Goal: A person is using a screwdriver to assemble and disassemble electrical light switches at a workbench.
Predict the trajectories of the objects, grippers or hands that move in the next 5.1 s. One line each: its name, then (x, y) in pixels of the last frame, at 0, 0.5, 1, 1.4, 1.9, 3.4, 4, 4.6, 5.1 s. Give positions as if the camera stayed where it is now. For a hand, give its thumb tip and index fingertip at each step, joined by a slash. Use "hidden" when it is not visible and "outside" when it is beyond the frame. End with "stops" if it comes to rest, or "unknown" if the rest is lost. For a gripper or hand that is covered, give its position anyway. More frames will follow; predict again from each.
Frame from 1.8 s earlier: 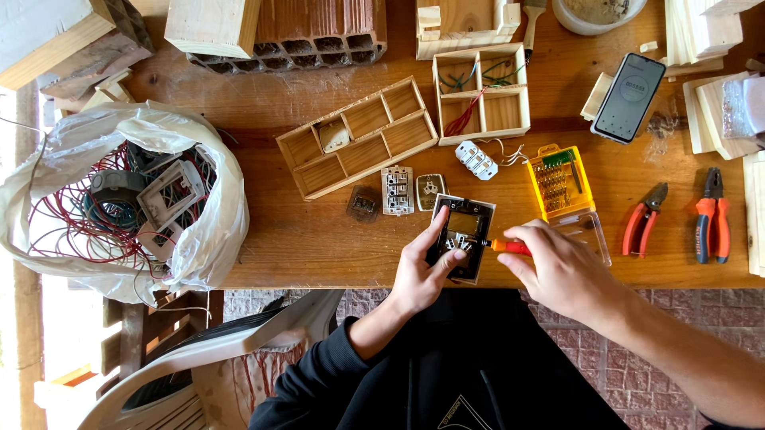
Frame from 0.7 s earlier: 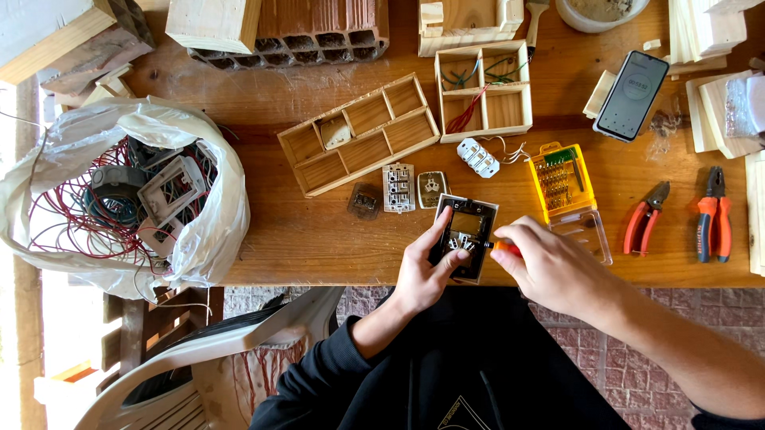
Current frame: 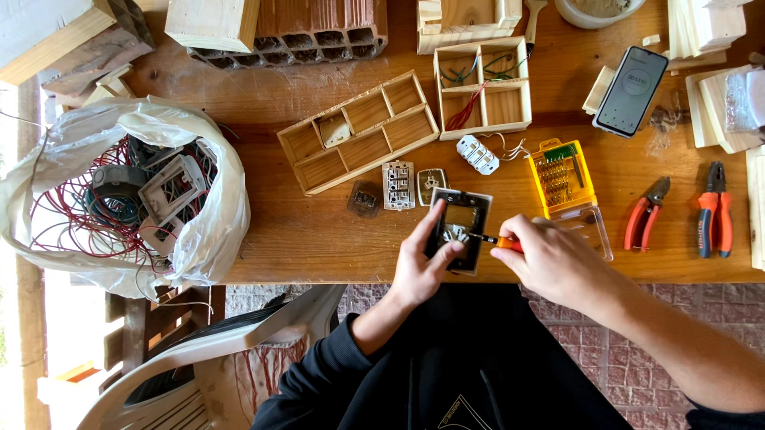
black rectangular switch plate: (458, 231) (407, 194) (458, 209) (510, 202) (461, 187) (461, 178) stops
orange-red screwdriver: (507, 242) (502, 219) (497, 220) (507, 230) (507, 230) (507, 230) (507, 230) (500, 226) (496, 225)
white triple switch with wires: (477, 154) (477, 154) (477, 154) (477, 154) (477, 154) (475, 152) (498, 184) (501, 207) (490, 217)
small bunch of red wire pieces: hidden (457, 219) (456, 218) (454, 218) (436, 234) (441, 232) hidden hidden hidden
left hand: (461, 244)/(442, 200) (405, 206)/(381, 171) (462, 230)/(439, 188) (474, 225)/(447, 225) (445, 244)/(424, 247) (440, 235)/(431, 247) (505, 184)/(486, 172) (489, 194)/(522, 190) (477, 205)/(499, 188)
right hand: (502, 253)/(505, 240) (490, 218)/(501, 220) (478, 224)/(474, 226) (526, 219)/(521, 221) (474, 202)/(479, 194) (489, 167)/(500, 162) (510, 201)/(517, 200) (557, 212)/(553, 211) (499, 235)/(505, 220)

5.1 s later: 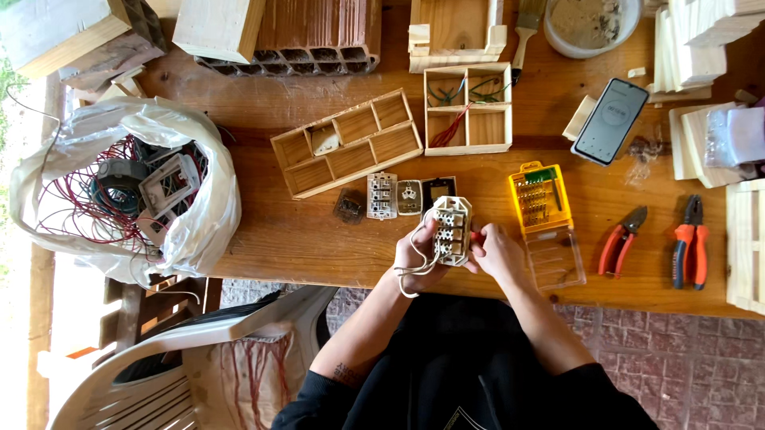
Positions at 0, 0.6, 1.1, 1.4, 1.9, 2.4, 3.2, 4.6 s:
orange-red screwdriver: (476, 238) (507, 229) (508, 256) (490, 253) (471, 248) (470, 229) (461, 220) (466, 225)
white triple switch with wires: (451, 231) (423, 226) (438, 233) (444, 235) (444, 225) (445, 223) (443, 226) (449, 226)
short wavy white wire: hidden (398, 237) (411, 246) (423, 250) (419, 240) (422, 238) stops
left hand: (438, 219)/(461, 204) (413, 218)/(438, 195) (420, 225)/(453, 203) (426, 225)/(456, 211) (428, 213)/(451, 199) (431, 211)/(452, 196) (432, 212)/(453, 199) (438, 212)/(459, 202)
right hand: (477, 248)/(485, 234) (503, 235)/(511, 218) (507, 267)/(530, 250) (481, 261)/(500, 248) (470, 269)/(482, 242) (487, 244)/(488, 232) (471, 235)/(471, 221) (473, 234)/(485, 230)

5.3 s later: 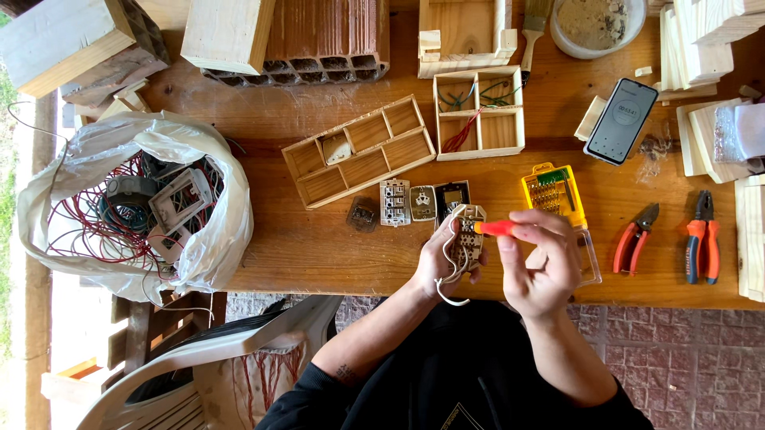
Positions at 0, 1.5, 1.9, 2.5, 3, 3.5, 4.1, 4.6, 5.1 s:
orange-red screwdriver: (496, 228) (512, 236) (503, 238) (499, 241) (497, 247) (490, 246) (492, 242) (496, 237) (497, 235)
right hand: (508, 235)/(513, 230) (530, 255)/(549, 253) (516, 252)/(532, 249) (512, 254)/(519, 253) (511, 262)/(524, 255) (508, 262)/(498, 260) (514, 257)/(507, 251) (508, 250)/(517, 239) (521, 250)/(518, 242)

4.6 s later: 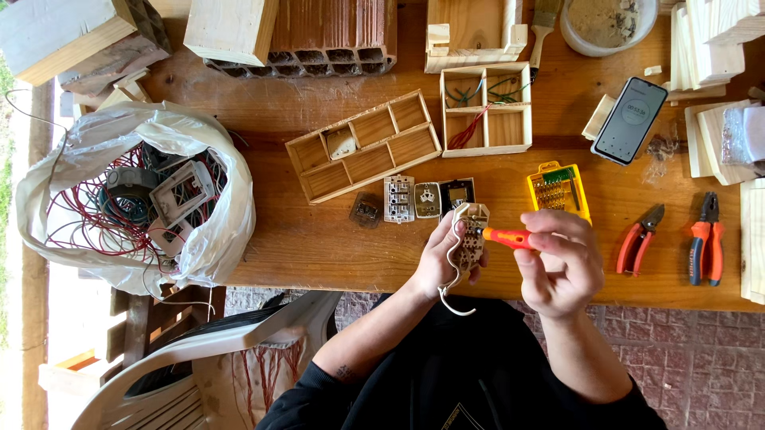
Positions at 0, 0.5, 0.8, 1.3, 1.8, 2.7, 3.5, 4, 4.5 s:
orange-red screwdriver: (507, 238) (509, 236) (510, 235) (511, 238) (503, 229) (493, 225) stops
right hand: (520, 251)/(529, 240) (533, 251)/(530, 243) (537, 248)/(538, 240) (517, 251)/(538, 243) (521, 244)/(521, 233) (514, 234)/(510, 225) (513, 244)/(517, 239) (522, 241)/(515, 235) (514, 239)/(514, 232)

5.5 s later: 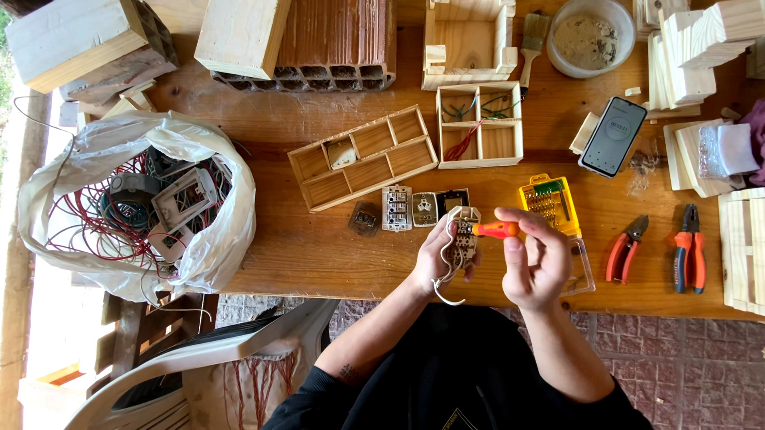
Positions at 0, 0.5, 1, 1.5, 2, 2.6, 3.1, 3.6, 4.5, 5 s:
orange-red screwdriver: (494, 229) (497, 231) (496, 231) (495, 231) (493, 227) (496, 226) (529, 217) (486, 221) (477, 191) (463, 159)
white triple switch with wires: (464, 235) (466, 236) (465, 235) (465, 235) (463, 234) (465, 235) (467, 241) (465, 244) (421, 259) (414, 240)
short wavy white wire: (443, 247) (445, 249) (443, 249) (443, 249) (443, 248) (445, 247) (446, 255) (445, 253) (420, 158) (438, 152)
left hand: (453, 222)/(470, 209) (454, 224)/(472, 210) (454, 221)/(471, 208) (454, 222)/(472, 210) (452, 222)/(470, 210) (454, 222)/(472, 210) (457, 230)/(477, 217) (456, 230)/(476, 213) (411, 247)/(427, 234) (400, 229)/(417, 215)
right hand: (510, 238)/(514, 226) (511, 241)/(519, 229) (517, 241)/(519, 230) (506, 246)/(512, 234) (508, 233)/(512, 230) (500, 232)/(514, 226) (509, 208)/(498, 202) (462, 221)/(465, 227) (445, 154)/(444, 153) (466, 141)/(472, 130)

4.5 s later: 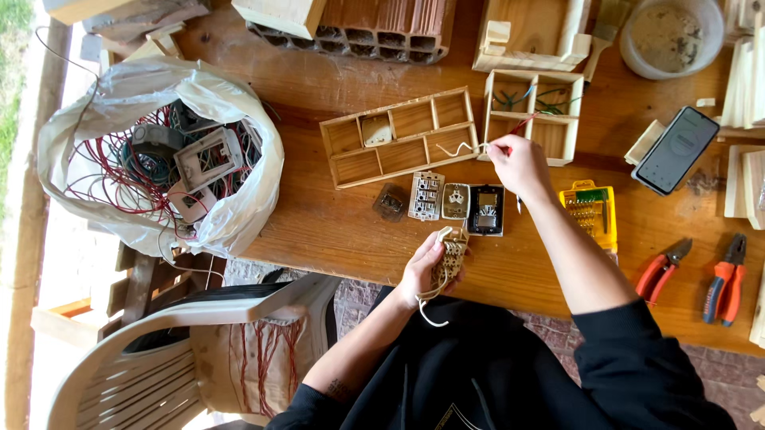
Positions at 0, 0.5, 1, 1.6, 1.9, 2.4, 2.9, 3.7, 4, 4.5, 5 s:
orange-red screwdriver: (516, 191) (510, 156) (537, 249) (533, 256) (539, 263) (539, 261) (548, 260) (548, 251) (547, 242) (547, 228) (546, 229)
white triple switch with wires: (449, 257) (444, 236) (471, 239) (490, 239) (495, 239) (502, 240) (502, 240) (500, 237) (500, 231) (503, 222) (500, 225)
short wavy white wire: (461, 148) (482, 144) stops
left hand: (441, 244)/(459, 232) (432, 223)/(450, 209) (460, 227)/(481, 209) (477, 228)/(497, 210) (483, 229)/(502, 210) (490, 230)/(510, 211) (488, 228)/(510, 210) (490, 227)/(511, 210) (490, 220)/(510, 204) (495, 209)/(513, 194) (491, 213)/(511, 199)
right hand: (489, 147)/(488, 145) (517, 138)/(525, 125) (541, 264)/(560, 250) (530, 276)/(552, 266) (526, 277)/(551, 264) (551, 280)/(549, 276) (562, 279)/(570, 271) (562, 266)/(565, 258) (564, 255)/(564, 243) (558, 241)/(564, 230) (550, 244)/(562, 219)

